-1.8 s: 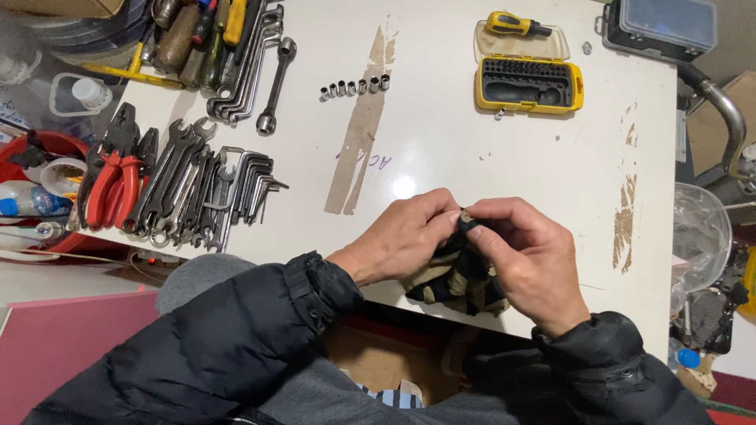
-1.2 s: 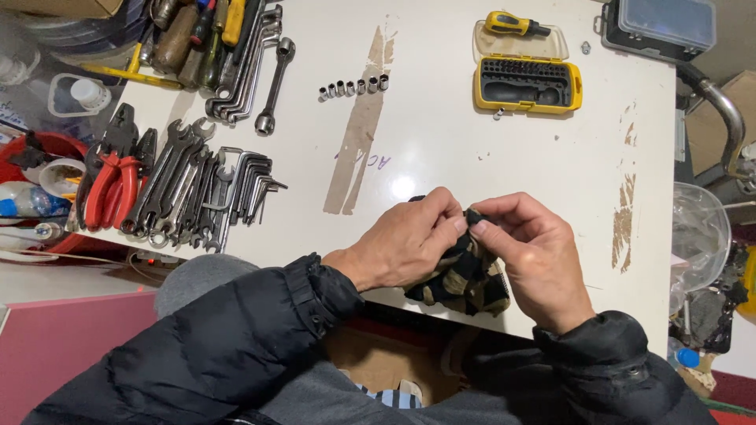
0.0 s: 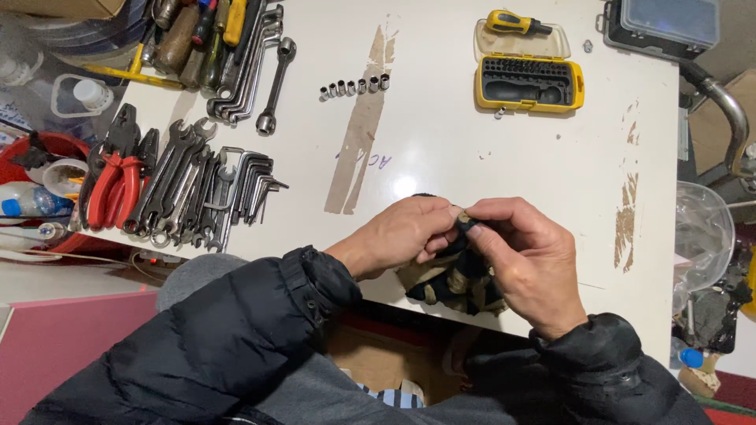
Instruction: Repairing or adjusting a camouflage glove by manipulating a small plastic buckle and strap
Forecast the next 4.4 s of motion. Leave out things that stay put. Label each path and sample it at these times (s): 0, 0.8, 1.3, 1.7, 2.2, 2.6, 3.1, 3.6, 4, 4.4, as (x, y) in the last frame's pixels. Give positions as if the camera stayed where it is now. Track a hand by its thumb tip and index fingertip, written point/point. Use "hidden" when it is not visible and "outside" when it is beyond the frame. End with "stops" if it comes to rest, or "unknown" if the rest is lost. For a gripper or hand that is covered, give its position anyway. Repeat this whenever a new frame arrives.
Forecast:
left hand: (457, 220)/(458, 238) (456, 208)/(457, 231) (456, 210)/(451, 231) (456, 204)/(449, 234) (461, 216)/(458, 220) (453, 215)/(447, 237) (458, 218)/(453, 225) (453, 220)/(455, 237) (454, 216)/(450, 226) (459, 210)/(450, 241)

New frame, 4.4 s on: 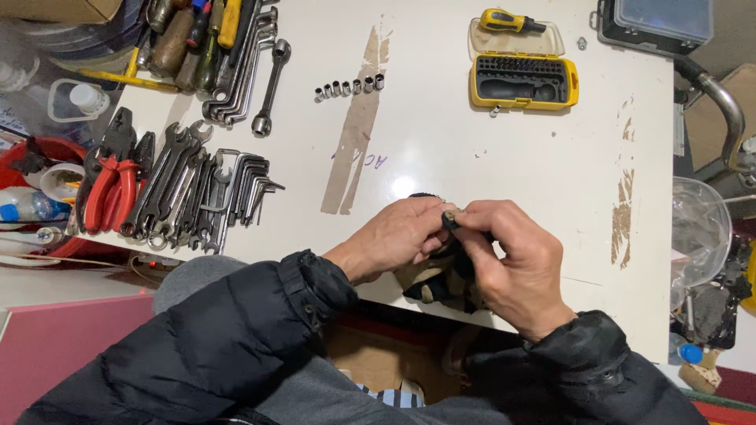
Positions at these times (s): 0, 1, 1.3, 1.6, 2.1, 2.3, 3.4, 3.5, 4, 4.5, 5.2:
camouflage cloth: (446, 272) (452, 268) (457, 268) (452, 270) (455, 268) (457, 268) (440, 267) (437, 266) (472, 253) (468, 251) (463, 246)
small chrome socket: hidden (451, 209) hidden hidden hidden hidden (445, 243) (445, 239) hidden hidden (306, 94)
left hand: (455, 209)/(447, 239) (448, 195)/(450, 222) (453, 203)/(453, 221) (457, 204)/(453, 233) (457, 211)/(450, 230) (460, 212)/(450, 237) (455, 229)/(443, 254) (450, 229)/(446, 244) (320, 135)/(321, 139) (306, 114)/(303, 115) (320, 106)/(316, 96)
right hand: (456, 227)/(455, 218) (469, 219)/(469, 206) (471, 221)/(472, 204) (464, 231)/(462, 217) (470, 232)/(471, 215) (464, 238)/(467, 216) (454, 251)/(451, 242) (457, 245)/(447, 238) (517, 215)/(510, 207) (507, 215)/(500, 209) (503, 217)/(494, 213)

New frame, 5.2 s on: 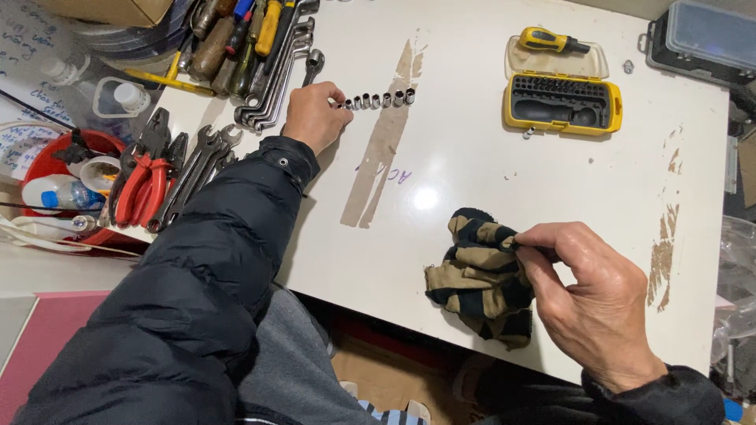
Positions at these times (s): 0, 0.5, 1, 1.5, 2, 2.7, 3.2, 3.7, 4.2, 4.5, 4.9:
camouflage cloth: (482, 274) (482, 273) (481, 274) (486, 275) (488, 273) (518, 255) (515, 253) (472, 280) (478, 285) (468, 288) (472, 287)
small chrome socket: (528, 133) (528, 133) (528, 133) (528, 133) (528, 133) (529, 138) (520, 130) (471, 158) (463, 215) (458, 236) hidden
left hand: (347, 116)/(344, 106) (353, 112)/(348, 100) (351, 110)/(349, 99) (368, 117)/(330, 71) (516, 153)/(501, 150) (545, 149)/(518, 145) (529, 138)/(515, 135) (479, 173)/(469, 164) (450, 220)/(455, 209) (456, 234)/(458, 228) (460, 240)/(462, 234)
right hand: (527, 247)/(518, 243) (523, 249)/(516, 242) (523, 250)/(515, 243) (518, 261)/(506, 250) (500, 270)/(487, 279) (499, 282)/(489, 284) (495, 285)/(481, 285) (517, 288)/(496, 271) (487, 221)/(479, 204) (463, 247)/(462, 225) (491, 226)/(489, 212)

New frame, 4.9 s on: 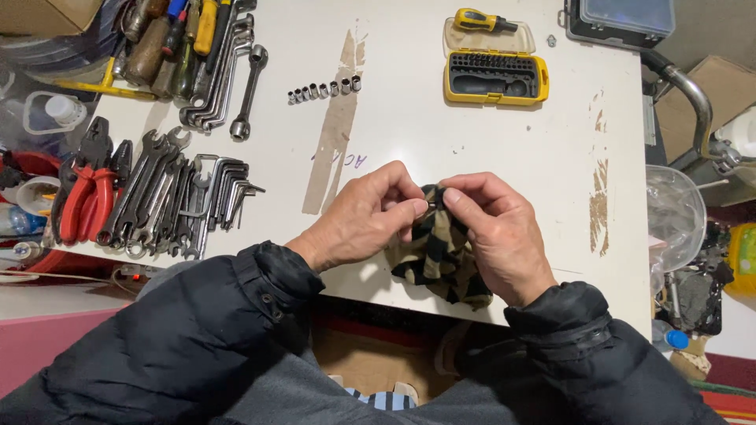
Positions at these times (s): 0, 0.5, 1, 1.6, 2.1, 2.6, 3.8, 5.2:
left hand: (421, 208)/(422, 203) (413, 204)/(416, 196) (410, 215)/(423, 206) (397, 200)/(399, 193) (411, 197)/(409, 193) (417, 211)/(418, 207) (423, 217)/(425, 208) (416, 206)/(417, 217)
right hand: (446, 191)/(444, 179) (432, 213)/(430, 196) (431, 212)/(426, 199) (461, 215)/(450, 205) (437, 215)/(424, 196) (427, 226)/(423, 197) (430, 220)/(429, 206) (435, 210)/(426, 201)

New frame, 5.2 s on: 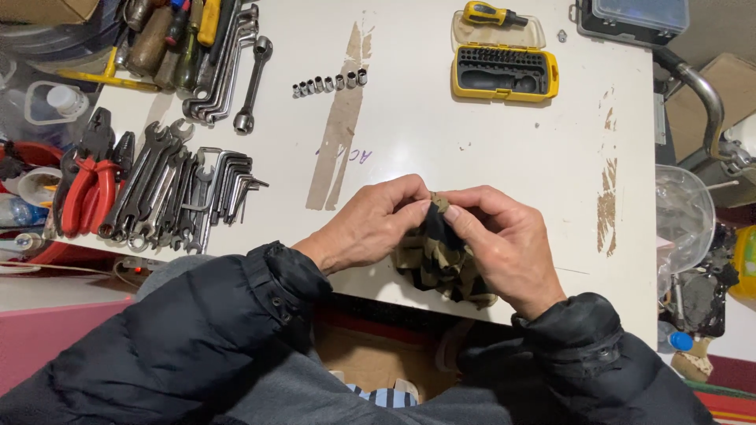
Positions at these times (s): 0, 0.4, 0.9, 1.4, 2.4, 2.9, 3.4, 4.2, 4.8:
left hand: (426, 203)/(426, 214) (427, 207)/(426, 226) (430, 206)/(423, 230) (432, 207)/(424, 235) (435, 206)/(432, 212) (432, 200)/(428, 231) (435, 208)/(435, 221) (436, 202)/(432, 228) (433, 195)/(429, 225)
right hand: (446, 207)/(437, 197) (441, 218)/(436, 207) (440, 222)/(441, 212) (433, 225)/(440, 215) (447, 218)/(449, 205) (442, 224)/(444, 213) (441, 221)/(444, 209) (449, 220)/(449, 206) (446, 215)/(446, 201)

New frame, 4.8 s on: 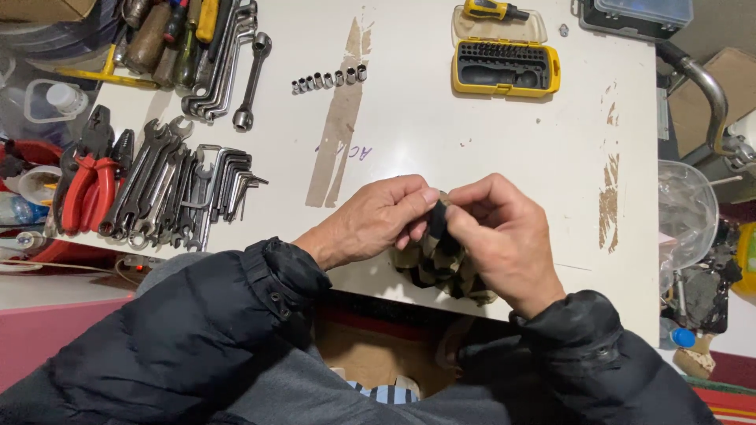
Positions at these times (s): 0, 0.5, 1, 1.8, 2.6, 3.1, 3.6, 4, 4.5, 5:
small chrome socket: hidden (438, 195) hidden hidden hidden (433, 225) hidden hidden hidden hidden
left hand: (433, 193)/(429, 223) (430, 183)/(430, 214) (437, 196)/(433, 215) (434, 208)/(425, 234) (436, 196)/(423, 231) (436, 210)/(424, 238) (435, 208)/(435, 211) (437, 199)/(432, 213) (441, 193)/(434, 219) (440, 198)/(434, 228)
right hand: (446, 212)/(446, 199) (450, 208)/(447, 197) (447, 215)/(444, 195) (444, 228)/(441, 213) (446, 218)/(442, 207) (447, 230)/(437, 221) (454, 207)/(451, 188) (443, 216)/(443, 192) (456, 199)/(448, 192) (453, 212)/(452, 196)

